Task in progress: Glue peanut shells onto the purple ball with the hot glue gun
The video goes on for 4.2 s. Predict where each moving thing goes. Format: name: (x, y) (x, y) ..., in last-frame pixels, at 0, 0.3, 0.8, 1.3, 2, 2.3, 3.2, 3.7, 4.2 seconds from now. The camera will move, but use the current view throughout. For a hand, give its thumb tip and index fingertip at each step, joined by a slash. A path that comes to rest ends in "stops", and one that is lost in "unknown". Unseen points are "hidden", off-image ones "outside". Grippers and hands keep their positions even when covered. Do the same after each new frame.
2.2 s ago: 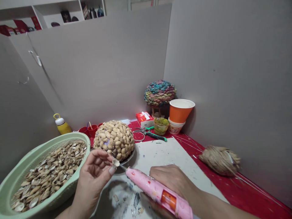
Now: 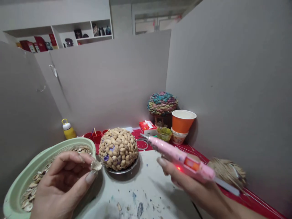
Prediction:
pink hot glue gun: (178, 158) (157, 113) (146, 126) (145, 127) (143, 127) (143, 128) (142, 129) stops
pale peanut shell half: (96, 165) (99, 152) (113, 148) (114, 147) (116, 149) (115, 148) (108, 152) stops
left hand: (91, 172)/(79, 164) (102, 156)/(99, 153) (111, 152)/(114, 155) (110, 152)/(114, 154) (113, 154)/(116, 157) (111, 155)/(116, 150) (107, 154)/(106, 156) (109, 152)/(108, 154) (107, 151)/(108, 152)
right hand: (158, 156)/(154, 157) (144, 114)/(148, 121) (135, 128)/(136, 131) (134, 129)/(133, 132) (133, 130)/(132, 132) (133, 131)/(131, 133) (132, 132)/(130, 134) stops

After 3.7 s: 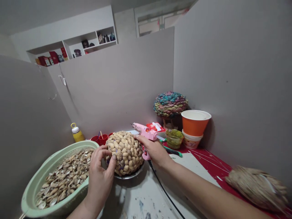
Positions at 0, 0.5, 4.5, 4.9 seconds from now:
pink hot glue gun: (146, 133) (146, 133) hidden (140, 148)
left hand: (113, 155)/(112, 158) (111, 155)/(112, 155) (73, 156)/(69, 160) (73, 162)/(74, 158)

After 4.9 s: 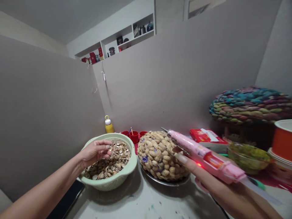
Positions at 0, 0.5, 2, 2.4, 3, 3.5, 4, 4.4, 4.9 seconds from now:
pink hot glue gun: (201, 155) (232, 143) (213, 148) (211, 147) (220, 150) (220, 152) (220, 150) (258, 197) outside
brownish peanut shell piece: (110, 150) (151, 145) (155, 143) (152, 142) (132, 141) (142, 154) (156, 173) (172, 196) outside
left hand: (111, 148)/(111, 145) (155, 146)/(148, 145) (157, 145)/(156, 145) (150, 144)/(154, 143) (136, 142)/(132, 142) (123, 191)/(134, 181) (131, 201)/(140, 202) (174, 198)/(168, 187) outside
right hand: (177, 157)/(174, 145) (210, 143)/(210, 155) (199, 151)/(211, 160) (199, 151)/(209, 158) (202, 150)/(202, 154) (199, 151)/(194, 152) (203, 150)/(211, 163) (217, 190)/(213, 188) outside

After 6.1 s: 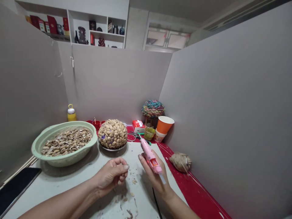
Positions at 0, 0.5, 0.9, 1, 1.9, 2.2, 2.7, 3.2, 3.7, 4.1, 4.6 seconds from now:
pink hot glue gun: (150, 156) (139, 180) (139, 176) (140, 175) (137, 177) (140, 172) (138, 170) (136, 174) (135, 174) stops
brownish peanut shell piece: (128, 167) (125, 165) (126, 168) (126, 168) (126, 168) (124, 163) (116, 154) (117, 157) stops
left hand: (130, 167)/(125, 168) (127, 164)/(123, 163) (128, 166)/(121, 168) (128, 166)/(122, 169) (128, 167)/(126, 166) (125, 161)/(122, 161) (116, 153)/(114, 153) (116, 156)/(114, 154) stops
right hand: (142, 157)/(143, 160) (128, 174)/(128, 167) (125, 176)/(129, 175) (127, 174)/(129, 174) (131, 172)/(130, 174) (132, 169)/(131, 168) (130, 171)/(138, 175) (128, 173)/(137, 179) (127, 172)/(135, 179) stops

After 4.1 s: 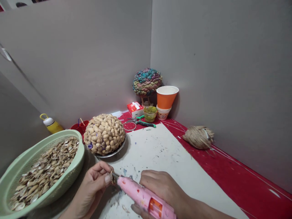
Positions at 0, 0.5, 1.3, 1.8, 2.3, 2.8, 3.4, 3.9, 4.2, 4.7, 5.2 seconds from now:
brownish peanut shell piece: (113, 178) (113, 177) (112, 177) (111, 177) (110, 173) (109, 172) (112, 176) (112, 177) (112, 174) (110, 172) (109, 170)
left hand: (112, 176)/(110, 174) (111, 178)/(109, 171) (110, 177)/(108, 168) (108, 176)/(105, 167) (107, 176)/(104, 167) (106, 171)/(103, 163) (110, 176)/(106, 167) (111, 177)/(107, 168) (110, 175)/(105, 166) (109, 172)/(104, 164) (107, 172)/(103, 164)
right hand: (132, 201)/(147, 201) (132, 199)/(145, 198) (133, 199)/(144, 199) (133, 203)/(147, 199) (133, 202)/(146, 199) (138, 205)/(148, 203) (136, 204)/(148, 202) (136, 203)/(147, 202) (137, 204)/(148, 201) (140, 207)/(150, 204) (140, 204)/(150, 203)

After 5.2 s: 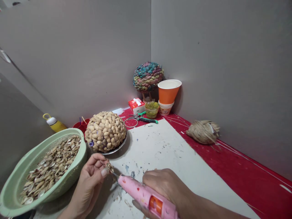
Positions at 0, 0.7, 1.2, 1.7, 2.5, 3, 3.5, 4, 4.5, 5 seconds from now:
pink hot glue gun: (146, 195) (169, 149) (117, 106) (117, 108) (117, 112) (117, 112) stops
brownish peanut shell piece: (110, 167) (93, 183) (91, 138) (93, 132) (93, 132) (93, 132) (92, 133) (87, 132) (91, 134) (91, 134)
left hand: (107, 168)/(103, 161) (90, 183)/(85, 174) (89, 136)/(84, 133) (94, 134)/(90, 132) (95, 131)/(90, 131) (93, 133)/(92, 132) (94, 135)/(92, 133) (87, 132)/(87, 128) (92, 135)/(92, 119) (92, 136)/(93, 119)
right hand: (142, 200)/(152, 199) (152, 154)/(151, 160) (107, 111)/(110, 115) unknown

